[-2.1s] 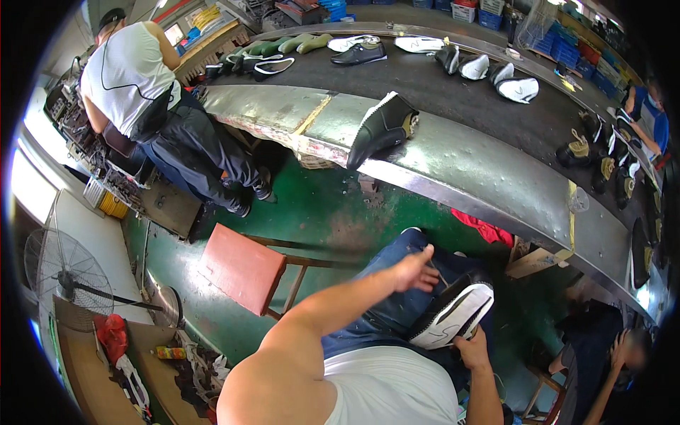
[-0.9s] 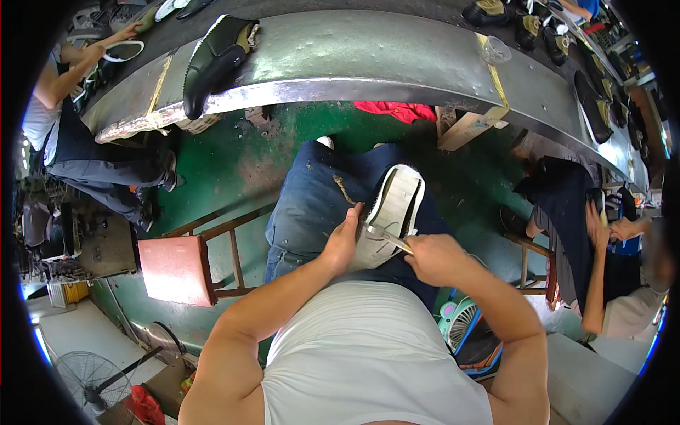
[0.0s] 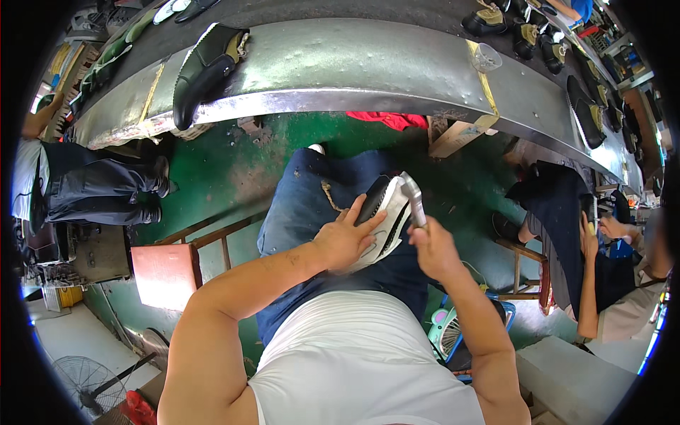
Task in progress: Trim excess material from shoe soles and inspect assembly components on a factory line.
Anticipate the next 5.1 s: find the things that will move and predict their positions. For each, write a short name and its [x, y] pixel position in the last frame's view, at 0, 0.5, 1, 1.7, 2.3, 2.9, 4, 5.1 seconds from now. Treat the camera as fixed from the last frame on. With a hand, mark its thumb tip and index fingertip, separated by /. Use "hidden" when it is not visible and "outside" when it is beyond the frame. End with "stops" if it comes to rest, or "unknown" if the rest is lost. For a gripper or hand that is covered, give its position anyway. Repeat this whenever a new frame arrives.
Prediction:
black leather shoe on a last: [380, 221] [373, 217] [363, 229] [363, 227] [370, 225] [368, 228] [360, 227] [352, 142]
metal lasting pliers: [414, 202] [431, 236] [419, 238] [382, 231] [389, 249] [391, 196] [369, 265] [404, 242]
left hand: [370, 238]/[384, 213] [337, 246]/[354, 192] [374, 224]/[366, 188] [348, 203]/[363, 200] [366, 219]/[368, 189] [364, 223]/[377, 206] [363, 219]/[352, 194] [325, 168]/[322, 128]
right hand: [413, 230]/[414, 224] [418, 259]/[417, 253] [422, 260]/[423, 251] [389, 250]/[395, 250] [389, 256]/[382, 258] [399, 213]/[403, 228] [386, 277]/[390, 267] [410, 257]/[401, 264]

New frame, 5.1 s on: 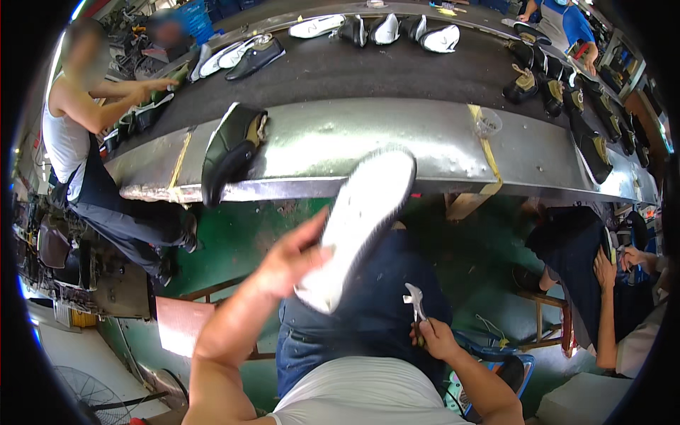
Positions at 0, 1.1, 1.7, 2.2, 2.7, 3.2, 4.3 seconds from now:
black leather shoe on a last: [356, 228] [352, 73] stops
metal lasting pliers: [416, 308] [412, 295] [424, 297] [427, 304] [375, 311] [352, 279] [377, 296]
black leather shoe on a last: [233, 150] [232, 147] [355, 282] [374, 295] [345, 302] [337, 299] [357, 345]
left hand: [333, 252]/[332, 212] [230, 169]/[217, 162] [340, 310]/[331, 277] [403, 262]/[402, 245] [340, 283]/[341, 250] [325, 267]/[324, 247] [361, 376]/[338, 321]
right hand: [422, 322]/[414, 329] [420, 304]/[408, 317] [431, 306]/[416, 316] [425, 321]/[418, 320] [377, 337]/[370, 327] [360, 298]/[365, 290] [366, 329]/[365, 307]

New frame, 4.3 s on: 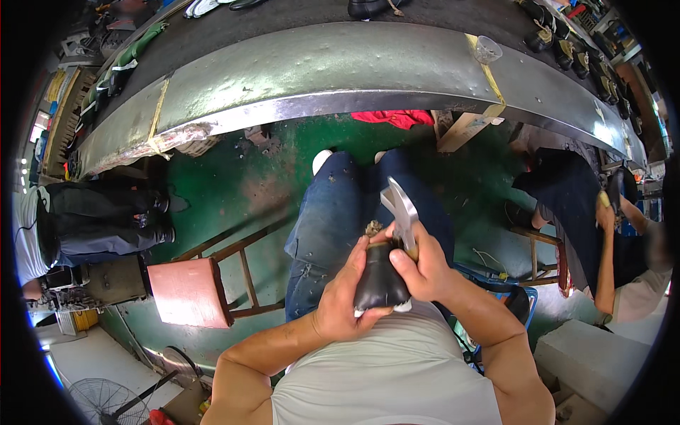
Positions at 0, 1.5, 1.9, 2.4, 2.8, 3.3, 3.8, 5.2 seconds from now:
metal lasting pliers: [402, 216] [401, 245] [427, 221] [428, 223] [459, 233] [417, 227] [406, 228] [398, 231]
black leather shoe on a last: [380, 276] [393, 223] [393, 224] [394, 223] [390, 206] [388, 223] [386, 229] [384, 222]
left hand: [389, 312]/[362, 247] [363, 213]/[366, 209] [387, 230]/[395, 202] [379, 268]/[363, 219] [393, 207]/[383, 133] [388, 165]/[400, 182] [371, 196]/[386, 208] [381, 202]/[373, 192]
right hand: [393, 254]/[389, 230] [413, 266]/[416, 255] [431, 248]/[434, 247] [427, 248]/[426, 243] [445, 255]/[445, 249] [419, 251]/[420, 249] [425, 249]/[426, 236] [395, 251]/[399, 258]

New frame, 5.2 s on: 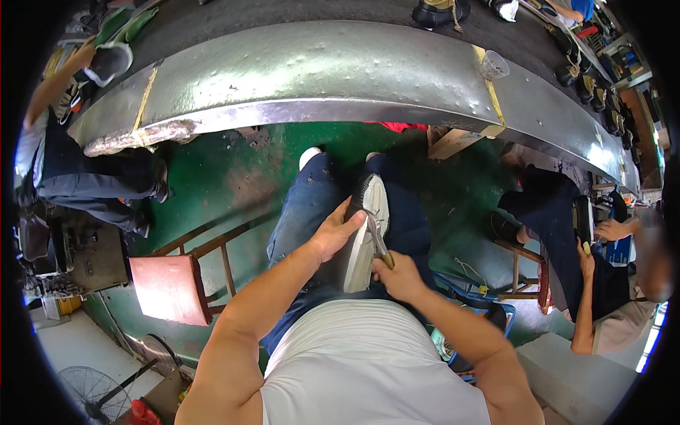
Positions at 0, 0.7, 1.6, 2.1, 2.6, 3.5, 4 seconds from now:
metal lasting pliers: [379, 241] [415, 196] [386, 258] [394, 281] [419, 277] [464, 180] [539, 107]
black leather shoe on a last: [365, 232] [381, 235] [371, 235] [380, 238] [375, 235] [394, 8] [428, 4]
left hand: [364, 212]/[357, 199] [392, 221]/[377, 207] [385, 218]/[367, 209] [382, 248]/[367, 210] [367, 273]/[349, 227] [380, 13]/outside outside
right hand: [375, 262]/[378, 269] [424, 220]/[419, 229] [400, 275]/[402, 261] [409, 296]/[413, 292] [424, 297]/[426, 303] [465, 200]/[469, 188] [534, 118]/[546, 114]

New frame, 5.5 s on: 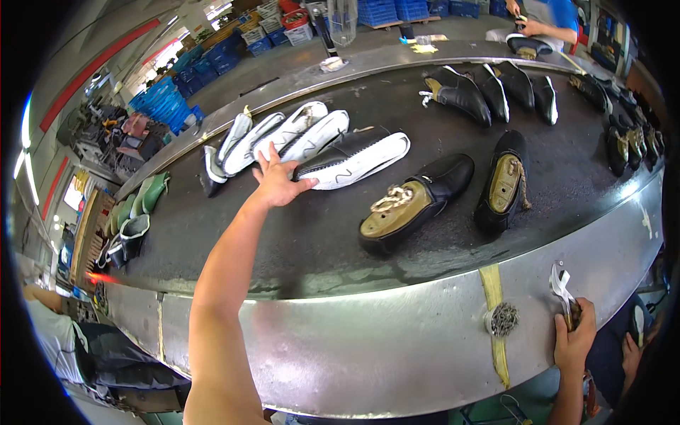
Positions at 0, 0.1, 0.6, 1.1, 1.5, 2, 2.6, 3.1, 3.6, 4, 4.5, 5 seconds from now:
metal lasting pliers: [564, 295] [562, 294] [563, 299] outside outside outside [483, 153] [468, 129] outside outside outside outside
black shoe with white underside: [316, 138] [311, 138] [223, 254] [179, 334] [162, 326] outside outside [362, 414] outside outside outside outside
black shoe with white underside: [356, 159] [338, 159] [248, 288] [213, 365] stops
black shoe with white underside: [459, 96] [459, 96] [459, 96] [459, 96] [459, 96] [459, 96] [458, 99] [419, 84] [463, 135] stops
left hand: [315, 183]/[296, 166] [306, 181]/[288, 167] [223, 295]/[210, 291] [194, 361]/[174, 339] [160, 335]/[160, 323] outside outside/[375, 404] [376, 412]/[372, 389] outside/[351, 405] outside outside outside
right hand: [562, 320]/[577, 302] [560, 314]/[576, 298] [561, 297]/[576, 280] outside outside outside [476, 135]/[477, 140] [474, 143]/[477, 148] outside outside outside outside

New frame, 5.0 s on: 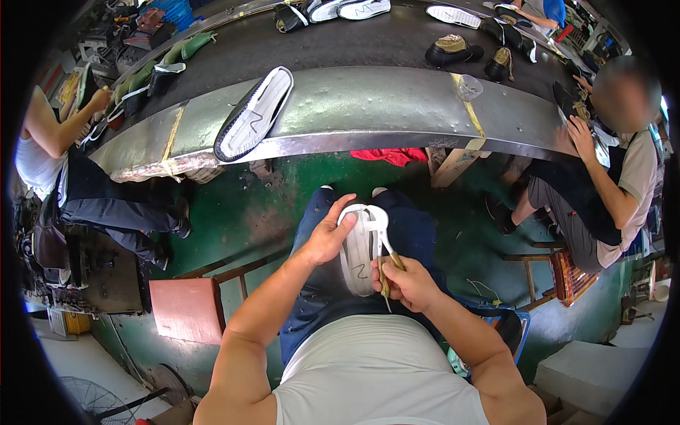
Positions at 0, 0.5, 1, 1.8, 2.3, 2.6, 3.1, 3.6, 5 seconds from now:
metal lasting pliers: [387, 250] [398, 240] [383, 229] [414, 248] [412, 303] stops
black shoe with white underside: [361, 250] [367, 249] [358, 245] [366, 236] [387, 233] [371, 244] [379, 255] [379, 256] [390, 246]
left hand: [355, 215]/[355, 196] [364, 214]/[364, 197] [351, 203]/[352, 191] [361, 245]/[336, 189] [367, 289]/[392, 260] [356, 220]/[369, 224] [368, 241]/[373, 237] [362, 225]/[364, 230] [361, 219]/[373, 229]
right hand: [384, 265]/[373, 266] [399, 245]/[388, 252] [388, 252]/[388, 248] [411, 280]/[415, 264] [408, 217]/[386, 222] [390, 246]/[377, 229] [402, 233]/[381, 242] [390, 236]/[374, 242] [409, 244]/[407, 260]

